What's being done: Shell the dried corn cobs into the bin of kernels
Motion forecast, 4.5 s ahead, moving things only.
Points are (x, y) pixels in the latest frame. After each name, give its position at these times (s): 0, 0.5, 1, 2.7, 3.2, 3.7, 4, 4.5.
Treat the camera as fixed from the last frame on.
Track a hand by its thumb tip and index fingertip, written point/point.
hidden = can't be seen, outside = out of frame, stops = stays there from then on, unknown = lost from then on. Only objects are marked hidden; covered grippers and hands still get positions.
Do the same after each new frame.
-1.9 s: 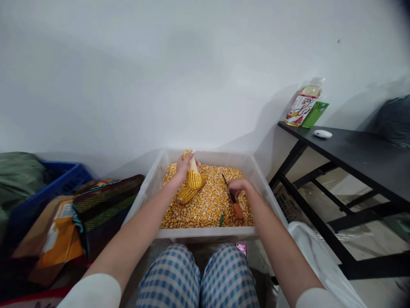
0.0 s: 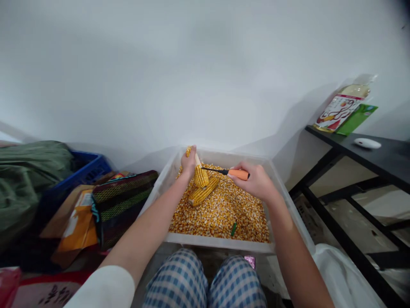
partly shelled corn cob: (199, 169) (201, 169) (201, 170) (205, 173) (212, 175) (202, 171) stops
orange-handled screwdriver: (228, 173) (235, 165) (232, 172) (223, 190) (245, 165) (235, 174) (226, 177) (222, 183)
left hand: (196, 146)/(197, 153) (201, 146)/(201, 152) (199, 147)/(199, 155) (204, 150)/(204, 156) (223, 158)/(216, 158) (203, 146)/(203, 153) (199, 147)/(200, 153) (198, 148)/(198, 153)
right hand: (233, 178)/(233, 174) (233, 160)/(233, 160) (226, 171)/(236, 172) (216, 179)/(221, 183) (243, 154)/(245, 163) (231, 165)/(238, 170) (222, 173)/(228, 175) (217, 179)/(223, 182)

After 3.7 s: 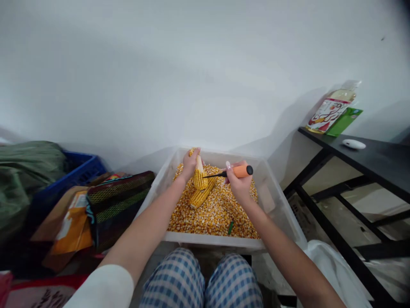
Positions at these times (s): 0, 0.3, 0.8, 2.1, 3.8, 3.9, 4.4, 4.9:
orange-handled screwdriver: (231, 173) (223, 176) (219, 182) (222, 179) (228, 172) (231, 171) (231, 170) (222, 160)
right hand: (227, 165)/(234, 170) (219, 173)/(224, 175) (213, 178)/(219, 182) (218, 176)/(224, 178) (226, 166)/(232, 171) (230, 164)/(235, 170) (231, 160)/(235, 167) (220, 150)/(225, 157)

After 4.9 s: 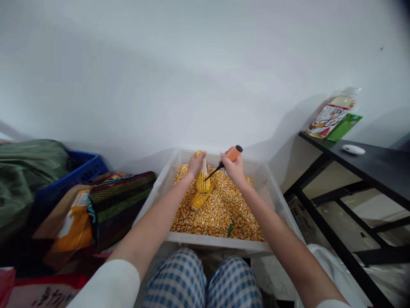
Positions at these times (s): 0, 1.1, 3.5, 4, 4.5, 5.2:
partly shelled corn cob: (202, 175) (199, 174) hidden hidden (201, 172) (217, 175)
orange-handled screwdriver: (224, 162) (223, 186) (216, 185) (224, 176) (232, 171) (246, 167)
right hand: (222, 153)/(227, 159) (217, 184)/(222, 187) (209, 185)/(212, 185) (219, 173)/(219, 175) (233, 162)/(233, 168) (247, 157)/(246, 165)

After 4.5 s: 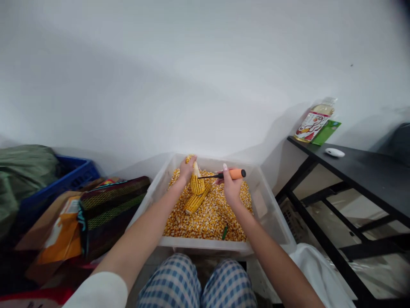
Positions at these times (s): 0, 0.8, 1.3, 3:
partly shelled corn cob: (195, 176) (211, 179) (210, 177) (208, 177)
orange-handled screwdriver: (225, 175) (238, 170) (231, 162) (227, 160)
left hand: (198, 156)/(197, 162) (223, 166)/(219, 174) (221, 164)/(218, 171) (217, 162)/(217, 170)
right hand: (225, 166)/(226, 172) (239, 161)/(238, 168) (232, 152)/(232, 160) (226, 150)/(228, 156)

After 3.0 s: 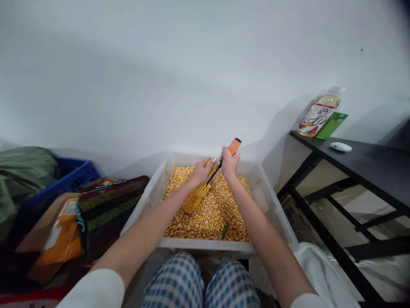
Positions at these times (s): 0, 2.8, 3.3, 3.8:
partly shelled corn cob: (206, 176) (190, 178) stops
orange-handled screwdriver: (225, 158) (214, 165) (201, 176) (214, 167)
left hand: (215, 161)/(215, 168) (182, 156)/(185, 161) unknown
right hand: (223, 148)/(226, 154) (213, 158)/(216, 164) (192, 175)/(198, 180) (213, 159)/(214, 168)

